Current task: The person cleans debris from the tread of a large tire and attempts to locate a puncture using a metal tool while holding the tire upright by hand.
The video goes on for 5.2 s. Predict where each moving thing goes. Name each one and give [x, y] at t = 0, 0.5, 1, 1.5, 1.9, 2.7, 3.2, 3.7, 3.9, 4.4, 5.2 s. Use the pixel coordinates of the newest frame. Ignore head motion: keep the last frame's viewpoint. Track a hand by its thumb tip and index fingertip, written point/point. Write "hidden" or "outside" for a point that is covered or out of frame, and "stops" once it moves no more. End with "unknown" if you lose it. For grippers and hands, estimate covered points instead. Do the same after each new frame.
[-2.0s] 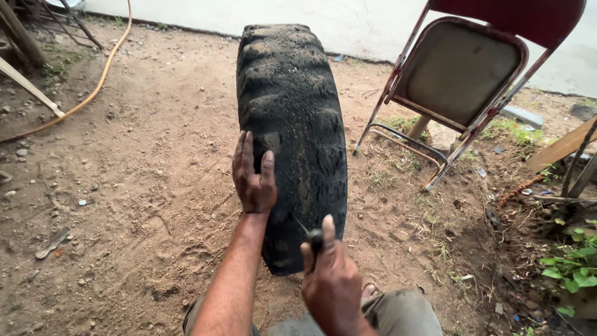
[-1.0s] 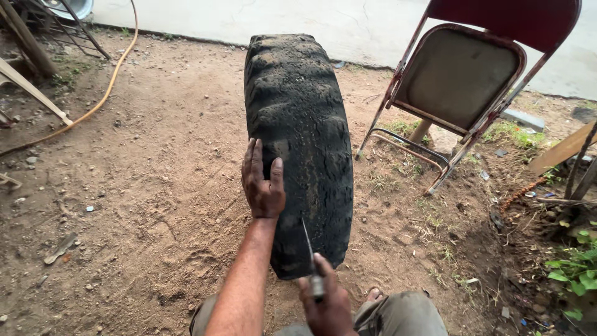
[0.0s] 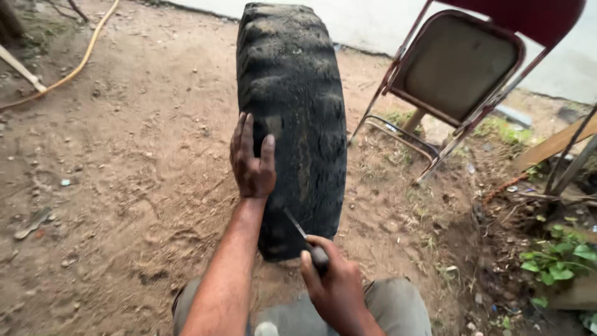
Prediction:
thin metal blade tool with black handle: [310, 245] [325, 227] [342, 222] [348, 205] [340, 165] [316, 151] [343, 183] [348, 204] [344, 203] [324, 231] [315, 252]
left hand: [270, 131]/[249, 110] [268, 129]/[247, 107] [272, 133]/[251, 111] [270, 133]/[250, 112] [270, 132]/[250, 111] [274, 135]/[253, 113] [270, 133]/[250, 111] [269, 129]/[249, 108] [270, 126]/[249, 105] [268, 123]/[247, 102] [247, 185]/[250, 185]
right hand: [304, 250]/[310, 231] [318, 237]/[319, 225] [351, 220]/[343, 218] [347, 203]/[351, 212] [334, 157]/[348, 161] [311, 140]/[319, 132] [343, 171]/[351, 176] [350, 195]/[360, 200] [350, 195]/[359, 200] [333, 228]/[330, 234] [309, 257]/[310, 245]

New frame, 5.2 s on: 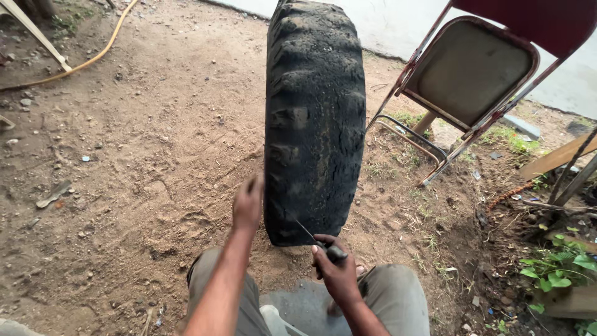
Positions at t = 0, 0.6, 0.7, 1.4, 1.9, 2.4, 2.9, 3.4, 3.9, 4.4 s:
thin metal blade tool with black handle: [321, 245] [294, 254] [297, 251] [321, 225] [319, 219] [319, 239] [300, 234] [318, 275] [330, 250] [302, 249]
left hand: [260, 174]/[262, 176] [279, 210]/[276, 228] [279, 208]/[276, 227] [275, 207]/[277, 219] [269, 208]/[273, 221] [266, 214]/[273, 223] [265, 209]/[274, 218] [271, 211]/[273, 218] stops
right hand: [314, 248]/[316, 238] [293, 265]/[296, 243] [294, 262]/[297, 242] [316, 229]/[315, 225] [316, 223]/[318, 223] [312, 242]/[316, 238] [296, 237]/[299, 225] [308, 274]/[310, 262] [325, 257]/[328, 239] [300, 258]/[298, 239]

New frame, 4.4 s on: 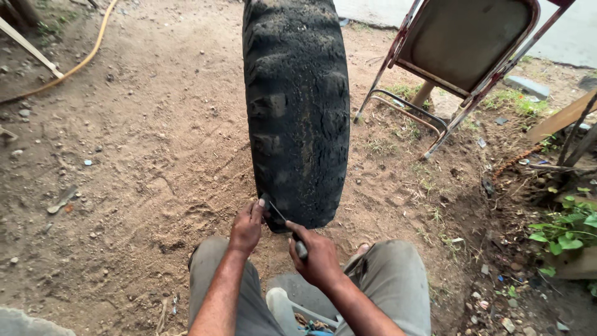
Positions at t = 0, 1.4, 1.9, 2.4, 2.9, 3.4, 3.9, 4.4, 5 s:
large worn black tire: [298, 105] [289, 106] [297, 95] [293, 81] [294, 77] [293, 68] [292, 78] [297, 95] [293, 98]
thin metal blade tool with black handle: [292, 233] [331, 203] [340, 194] [324, 201] [325, 190] [333, 200] [334, 197] [329, 175] [331, 165]
left hand: [261, 200]/[267, 209] [279, 190]/[250, 171] [297, 119]/[263, 85] [290, 90]/[253, 58] [293, 77]/[256, 45] [292, 64]/[256, 33] [271, 79]/[253, 55] [282, 113]/[259, 90] [281, 123]/[258, 100]
right hand: [290, 242]/[288, 223] [325, 208]/[329, 192] [332, 195]/[337, 180] [320, 208]/[324, 185] [318, 200]/[325, 175] [328, 212]/[338, 183] [325, 191]/[321, 182] [321, 181]/[325, 166] [327, 168]/[329, 153]

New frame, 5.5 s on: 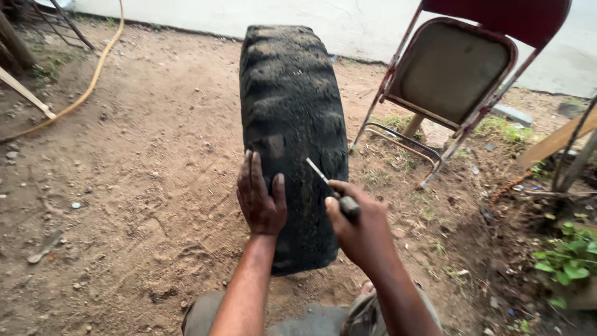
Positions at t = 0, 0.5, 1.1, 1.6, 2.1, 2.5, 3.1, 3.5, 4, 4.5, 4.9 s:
thin metal blade tool with black handle: [337, 194] [339, 185] [326, 211] [336, 221] [337, 216] [341, 213] [325, 234] [326, 238] [328, 237] [332, 235] [331, 233]
right hand: [332, 207]/[331, 191] [330, 198]/[330, 180] [322, 217]/[323, 201] [330, 230]/[330, 209] [332, 228]/[332, 214] [333, 225]/[332, 209] [319, 239]/[317, 217] [320, 243]/[319, 222] [320, 242]/[319, 225] [323, 239]/[322, 224] [323, 236]/[324, 221]

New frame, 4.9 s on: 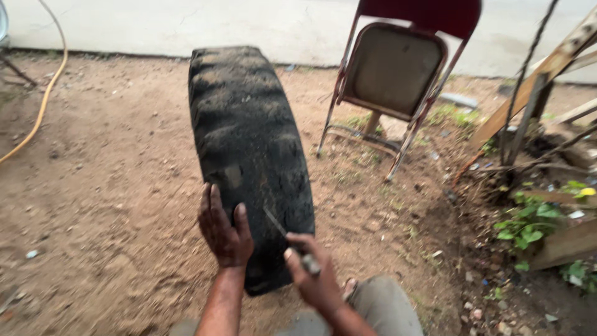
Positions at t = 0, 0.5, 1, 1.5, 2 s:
thin metal blade tool with black handle: [297, 247] [301, 235] [302, 229] [294, 248] [302, 235]

